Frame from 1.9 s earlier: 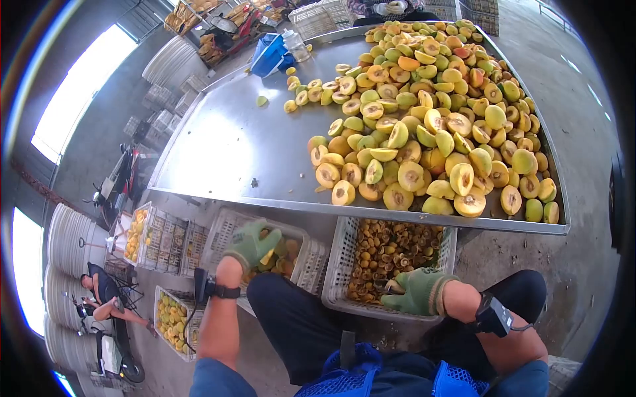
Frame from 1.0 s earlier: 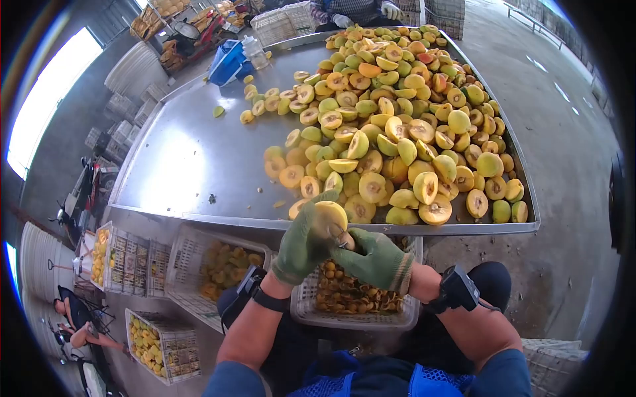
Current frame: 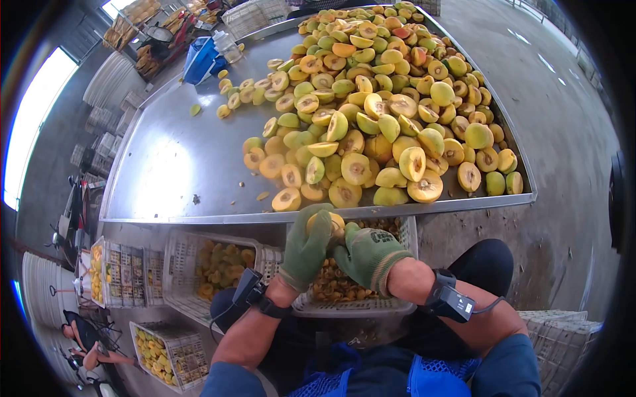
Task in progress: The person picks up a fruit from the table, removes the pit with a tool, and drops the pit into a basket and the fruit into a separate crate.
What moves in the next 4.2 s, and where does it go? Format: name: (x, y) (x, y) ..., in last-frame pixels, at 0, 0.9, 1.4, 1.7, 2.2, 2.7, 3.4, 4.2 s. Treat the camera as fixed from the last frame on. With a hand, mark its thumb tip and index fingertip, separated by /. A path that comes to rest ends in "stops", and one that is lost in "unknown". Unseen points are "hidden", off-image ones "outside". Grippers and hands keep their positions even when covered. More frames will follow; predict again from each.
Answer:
metal pitting tool: (341, 236) (335, 247) (337, 249) (335, 255) (341, 263) (333, 271) (331, 273) hidden
yellow peach half: (328, 226) (326, 236) (322, 238) (319, 242) (324, 249) (322, 252) (326, 249) (271, 259)
left hand: (323, 216)/(331, 210) (320, 225)/(325, 218) (317, 233)/(324, 211) (324, 239)/(329, 221) (334, 248)/(342, 229) (332, 253)/(343, 235) (330, 257)/(344, 223) (242, 238)/(280, 233)
right hand: (336, 249)/(348, 243) (332, 260)/(341, 255) (330, 264)/(338, 275) (329, 271)/(335, 271) (333, 280)/(343, 284) (332, 288)/(342, 303) (337, 278)/(346, 303) (349, 285)/(358, 279)

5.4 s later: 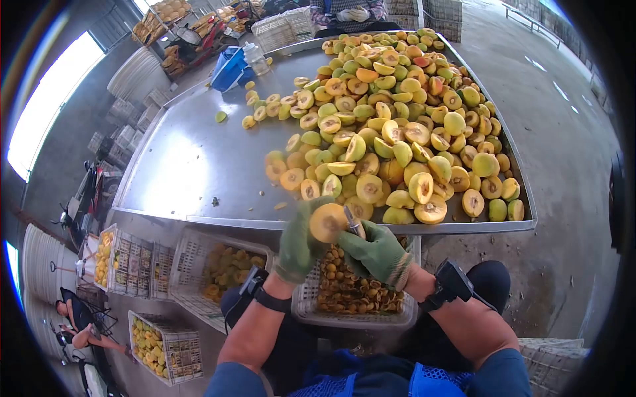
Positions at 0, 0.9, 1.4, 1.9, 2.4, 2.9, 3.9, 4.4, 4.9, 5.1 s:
metal pitting tool: (353, 222) (349, 245) (359, 256) (355, 256) (350, 257) (346, 258) (357, 270) (359, 265) (342, 286) (336, 293)
yellow peach half: (328, 222) (338, 239) (338, 245) (318, 246) (327, 255) (334, 252) (344, 256) (348, 249) (282, 252) (235, 264)
left hand: (331, 224)/(327, 204) (328, 228)/(341, 225) (345, 240)/(350, 234) (334, 244)/(338, 226) (344, 258)/(350, 233) (322, 241)/(341, 222) (347, 255)/(356, 237) (342, 243)/(357, 227) (260, 235)/(294, 229) (238, 253)/(239, 244)
right hand: (340, 236)/(342, 244) (345, 259)/(356, 251) (354, 269)/(355, 262) (337, 274)/(343, 285) (341, 283)/(348, 299) (338, 271)/(345, 289) (348, 287)/(359, 301) (349, 277)/(355, 297) (336, 283)/(343, 320) (335, 299)/(348, 320)

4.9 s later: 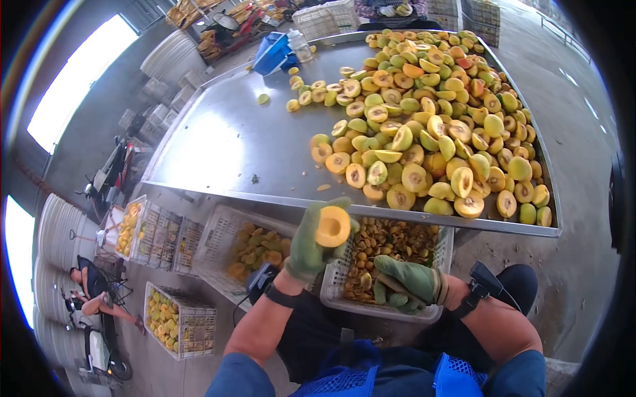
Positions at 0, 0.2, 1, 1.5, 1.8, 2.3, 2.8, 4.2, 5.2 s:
metal pitting tool: (385, 266) (378, 273) (387, 229) (390, 218) (390, 218) (390, 225) hidden hidden (399, 239)
yellow peach half: (332, 226) (276, 238) hidden hidden hidden hidden hidden hidden hidden
yellow peach half: (338, 163) (338, 163) (328, 168) (373, 210) (378, 211) (383, 219) (388, 220) (396, 224) (389, 226)
left hand: (312, 208)/(343, 207) (281, 227)/(282, 220) (321, 157)/(329, 158) (364, 195)/(376, 195) (373, 203)/(379, 191) (379, 208)/(386, 203) (381, 209)/(387, 204) (392, 218)/(394, 208) (388, 218)/(402, 214)
right hand: (381, 262)/(382, 301) (377, 278)/(384, 303) (379, 247)/(381, 248) (379, 226)/(377, 226) (386, 226)/(391, 219) (397, 238)/(399, 229) (395, 244)/(399, 237) (394, 251)/(398, 251) (396, 260)/(397, 270)

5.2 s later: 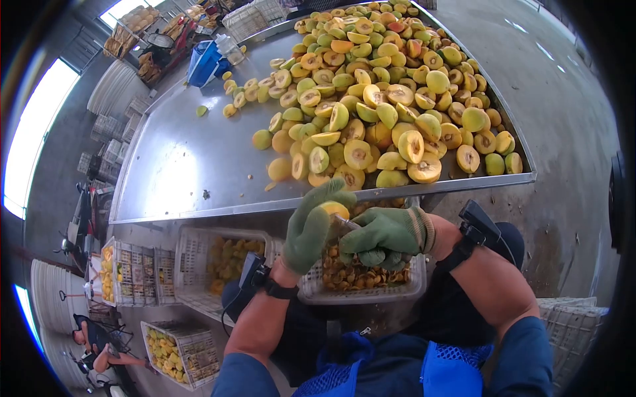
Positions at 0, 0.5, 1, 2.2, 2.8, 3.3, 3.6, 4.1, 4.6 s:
metal pitting tool: (347, 225) (351, 229) (333, 246) (351, 223) (351, 210) (342, 218) (343, 217) (344, 215) (330, 257)
yellow peach half: (280, 169) (280, 169) (280, 169) (264, 170) (327, 205) (328, 203) (328, 205) (333, 204) (297, 223)
left hand: (328, 207)/(345, 198) (336, 209)/(347, 196) (320, 214)/(332, 199) (258, 157)/(273, 158) (330, 205)/(334, 183) (322, 191)/(333, 182) (320, 195)/(327, 183) (323, 196)/(337, 183) (272, 206)/(299, 199)
right hand: (347, 250)/(353, 258) (349, 252)/(353, 264) (332, 267)/(337, 281) (350, 239)/(363, 237) (346, 218)/(357, 212) (342, 222)/(351, 215) (340, 233)/(348, 227) (342, 231)/(351, 250) (333, 264)/(349, 289)

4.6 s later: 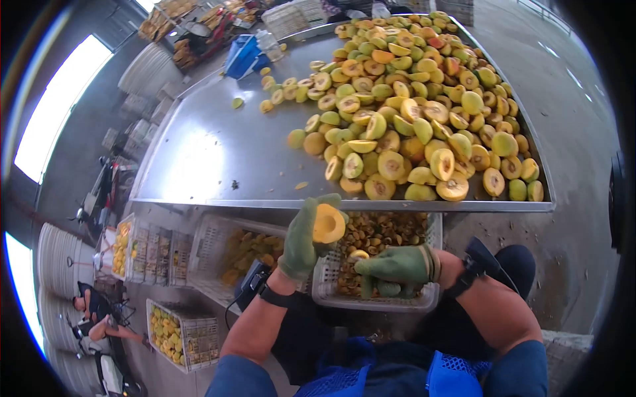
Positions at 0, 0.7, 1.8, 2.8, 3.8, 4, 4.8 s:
metal pitting tool: (356, 260) (382, 242) (373, 224) (369, 231) hidden hidden (365, 234)
yellow peach half: (334, 169) (332, 164) (359, 215) (364, 220) (368, 221) (367, 221) (363, 222)
left hand: (307, 205)/(333, 201) (341, 165)/(328, 161) (359, 215)/(358, 194) (352, 207)/(363, 207) (367, 219)/(366, 209) (363, 216)/(364, 209) (362, 216)/(361, 204)
right hand: (358, 267)/(368, 293) (374, 255)/(387, 258) (367, 235)/(378, 229) (371, 246)/(378, 233) (371, 248)/(374, 238) (371, 247)/(376, 237) (358, 245)/(362, 245)

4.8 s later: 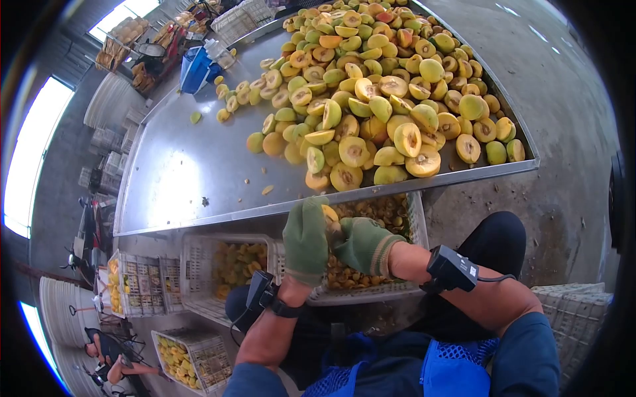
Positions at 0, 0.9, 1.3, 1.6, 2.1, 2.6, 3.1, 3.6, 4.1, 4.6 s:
metal pitting tool: (336, 229) (341, 225) (337, 224) (336, 221) (340, 225) (338, 232) (337, 233) (338, 241) (341, 245) (335, 257)
yellow peach half: (330, 218) (334, 221) (329, 219) (327, 217) (327, 216) (332, 215) (334, 222) (330, 223) (334, 229) (333, 242)
left hand: (327, 212)/(324, 200) (318, 201)/(335, 195) (306, 199)/(331, 199) (300, 196)/(327, 196) (299, 200)/(322, 193) (310, 203)/(323, 194) (318, 202)/(334, 205) (303, 209)/(324, 202) (306, 223)/(329, 207) (303, 224)/(336, 222)
right hand: (331, 243)/(336, 241) (348, 238)/(351, 223) (347, 236)/(347, 225) (350, 229)/(350, 219) (335, 241)/(339, 231) (331, 247)/(330, 246) (336, 250)/(339, 241) (331, 261)/(334, 268) (345, 273)/(348, 285) (337, 278)/(345, 296)

